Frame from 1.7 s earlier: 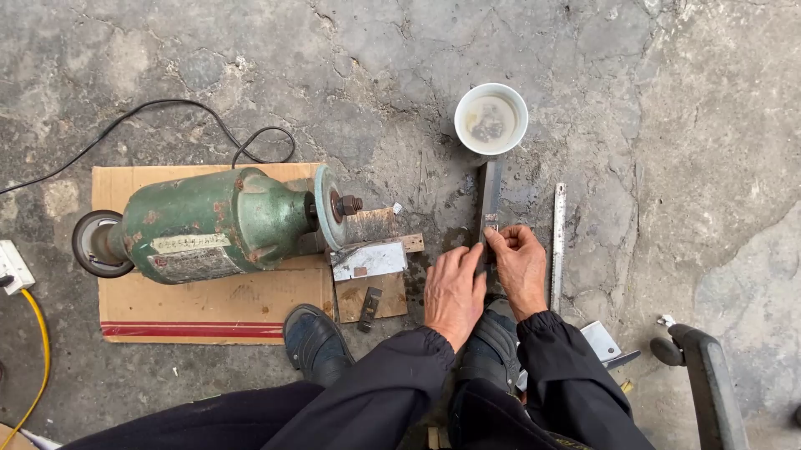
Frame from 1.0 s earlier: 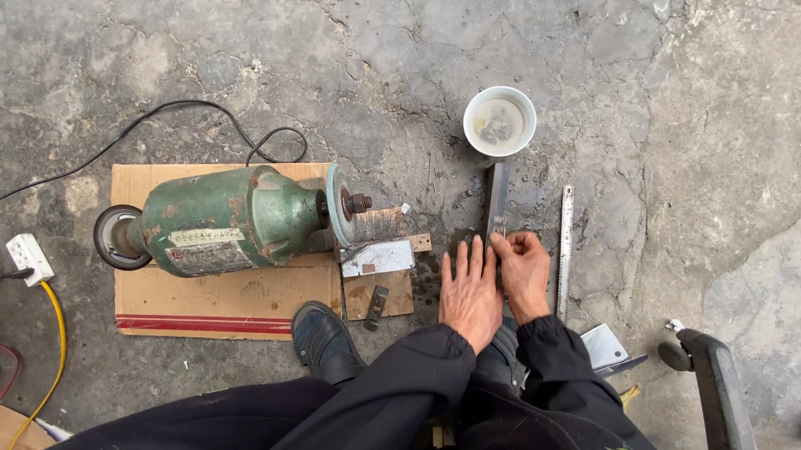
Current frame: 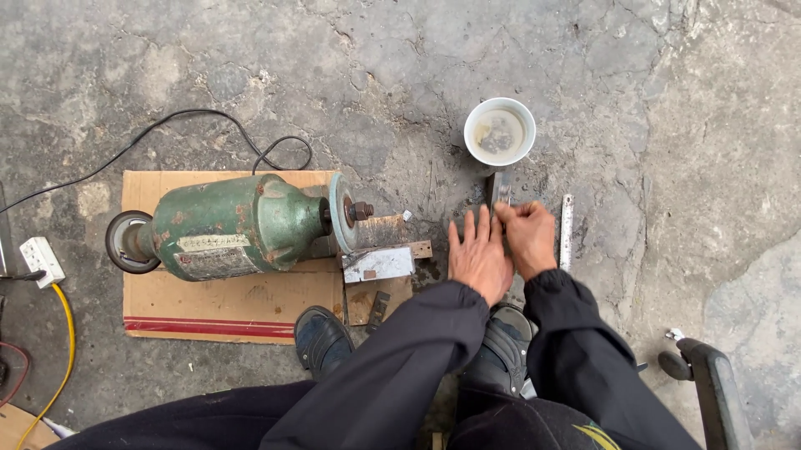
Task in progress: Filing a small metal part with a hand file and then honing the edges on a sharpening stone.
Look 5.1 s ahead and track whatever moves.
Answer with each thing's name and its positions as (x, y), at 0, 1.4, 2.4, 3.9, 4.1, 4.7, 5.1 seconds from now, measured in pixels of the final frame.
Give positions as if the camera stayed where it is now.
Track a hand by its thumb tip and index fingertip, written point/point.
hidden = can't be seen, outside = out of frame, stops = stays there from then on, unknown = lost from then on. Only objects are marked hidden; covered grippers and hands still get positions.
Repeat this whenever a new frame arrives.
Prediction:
small flat metal blade with cutouts: (503, 202) (491, 252) (487, 262) (491, 227) (495, 187) (486, 259) (491, 235)
left hand: (508, 257)/(494, 219) (496, 309)/(488, 271) (487, 320)/(484, 278) (495, 288)/(489, 248) (500, 246)/(494, 210) (491, 322)/(486, 277) (487, 294)/(488, 254)
right hand: (495, 207)/(506, 219) (488, 246)/(500, 258) (485, 257)/(496, 271) (487, 223)/(500, 235) (495, 183)/(508, 196) (484, 252)/(498, 266) (487, 231)/(501, 246)

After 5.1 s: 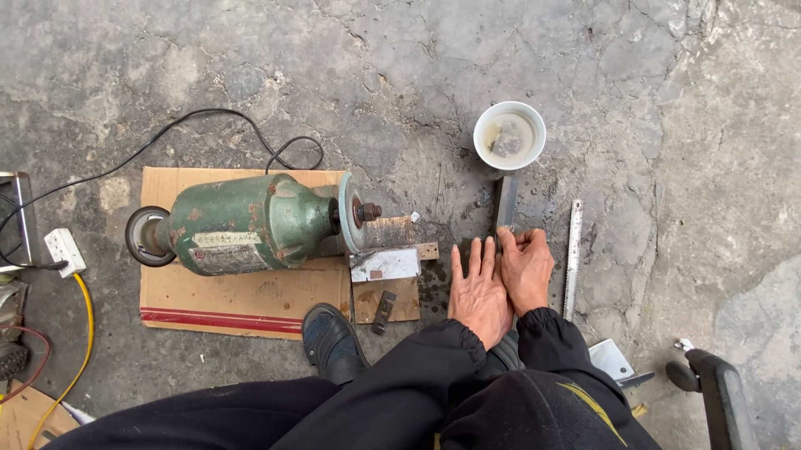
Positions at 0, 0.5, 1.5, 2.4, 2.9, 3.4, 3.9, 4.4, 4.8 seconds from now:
small flat metal blade with cutouts: (503, 236) (507, 189) (502, 257) (504, 225) (500, 249) (511, 187) (503, 249) (513, 212) (514, 191)
left hand: (497, 295)/(500, 254) (509, 245)/(505, 208) (508, 317)/(494, 274) (513, 285)/(497, 245) (505, 307)/(495, 266) (515, 244)/(508, 204) (499, 309)/(498, 268) (511, 266)/(504, 228) (518, 250)/(509, 211)
right hand: (500, 232)/(513, 247) (506, 188)/(520, 201) (496, 263)/(506, 271) (498, 230)/(508, 240) (496, 253)/(507, 264) (506, 192)/(519, 201) (497, 256)/(509, 267) (506, 216)/(519, 229) (508, 196)/(523, 209)

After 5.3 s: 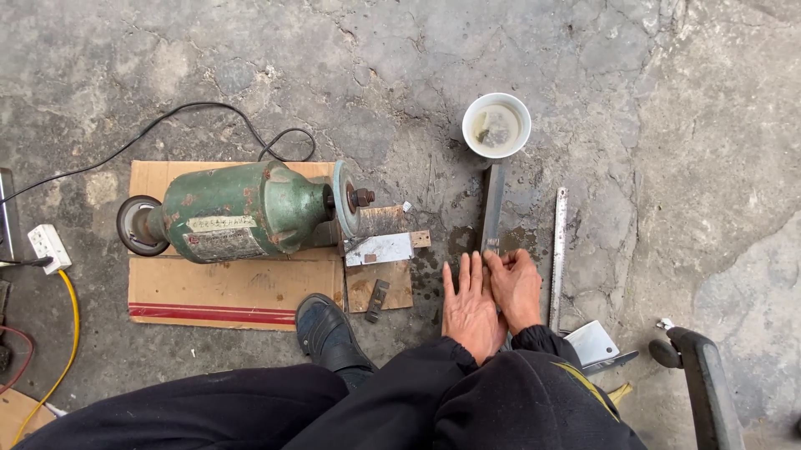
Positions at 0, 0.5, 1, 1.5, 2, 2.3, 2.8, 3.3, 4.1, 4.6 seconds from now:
small flat metal blade with cutouts: (492, 251) (501, 186) (494, 236) (496, 210) (502, 188) (490, 244) (497, 197) (500, 203) (501, 178) (494, 237)
left hand: (506, 310)/(488, 270) (508, 241)/(495, 204) (507, 291)/(488, 255) (503, 262)/(492, 226) (510, 237)/(492, 205) (498, 296)/(484, 262) (505, 244)/(489, 215) (504, 254)/(490, 220) (504, 224)/(491, 195) (506, 292)/(492, 255)
right hand: (486, 257)/(498, 270) (496, 192)/(509, 203) (488, 239)/(500, 251) (493, 214)/(504, 227) (496, 191)/(508, 204) (484, 248)/(495, 262) (491, 201)/(503, 215) (493, 207)/(506, 221) (498, 184)/(511, 199) (489, 242)/(504, 251)

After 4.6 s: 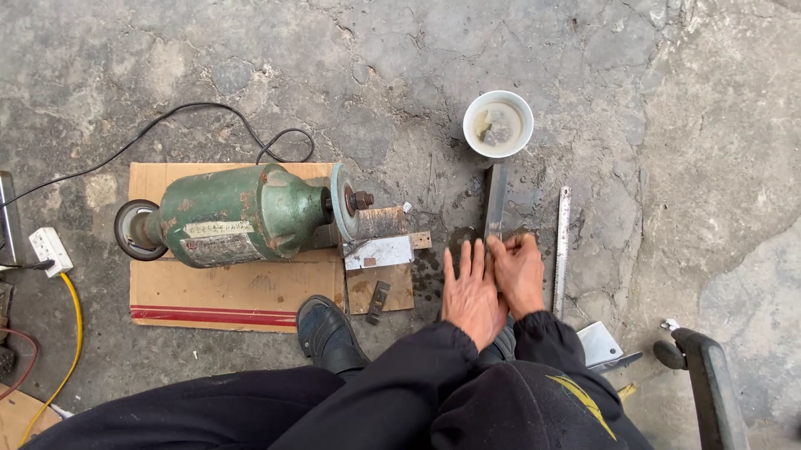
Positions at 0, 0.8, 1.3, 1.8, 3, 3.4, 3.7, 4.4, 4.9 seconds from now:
small flat metal blade with cutouts: (494, 238) (506, 177) (499, 250) (527, 275) (517, 282) (516, 280) (516, 292) (504, 294) (489, 294)
left hand: (506, 292)/(492, 255) (515, 226)/(498, 196) (498, 303)/(490, 267) (487, 297)/(495, 281) (502, 320)/(503, 307) (501, 319)/(505, 304) (493, 322)/(494, 305) (479, 314)/(485, 299) (457, 300)/(468, 294)
right hand: (489, 242)/(504, 251) (501, 183)/(516, 193) (496, 252)/(506, 262) (543, 277)/(546, 284) (531, 284)/(528, 295) (532, 280)/(530, 289) (518, 284)/(519, 286) (502, 288)/(504, 284) (525, 286)/(510, 275)

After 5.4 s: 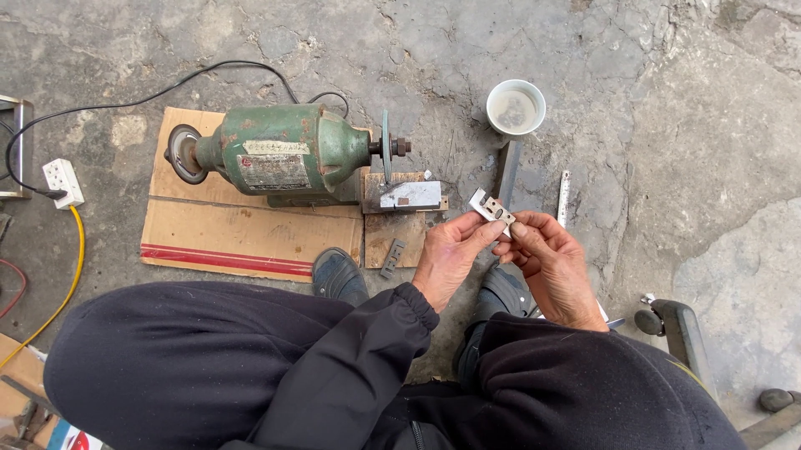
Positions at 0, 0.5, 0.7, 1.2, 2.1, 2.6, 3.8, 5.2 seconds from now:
left hand: (501, 226)/(504, 213) (502, 221)/(497, 220) (502, 220)/(497, 223) (496, 210)/(492, 213) (483, 209)/(481, 220) (493, 209)/(505, 190) (497, 210)/(515, 205) (492, 220)/(494, 211)
right hand: (518, 227)/(514, 217) (507, 232)/(508, 224) (508, 231)/(507, 224) (518, 229)/(507, 224) (516, 230)/(505, 223) (529, 227)/(517, 231) (530, 230)/(516, 229) (505, 214)/(507, 220)

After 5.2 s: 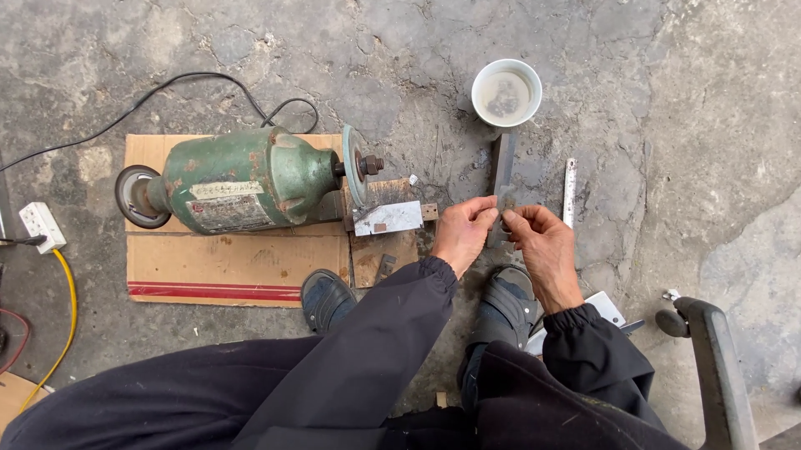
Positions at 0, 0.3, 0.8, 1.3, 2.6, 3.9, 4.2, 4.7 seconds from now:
small flat metal blade with cutouts: (506, 210) (507, 213) (507, 205) (508, 209) (503, 223) (508, 169) (503, 240) (508, 167)
left hand: (493, 214)/(496, 201) (482, 231)/(486, 207) (488, 250)/(496, 217) (487, 263)/(492, 224) (493, 268)/(491, 226) (501, 221)/(500, 180) (492, 286)/(493, 245) (501, 222)/(498, 180)
right hand: (505, 212)/(509, 217) (509, 210)/(512, 215) (508, 211)/(513, 216) (507, 212)/(515, 219) (501, 221)/(508, 231) (506, 170)/(517, 179) (497, 235)/(506, 242) (504, 173)/(516, 180)

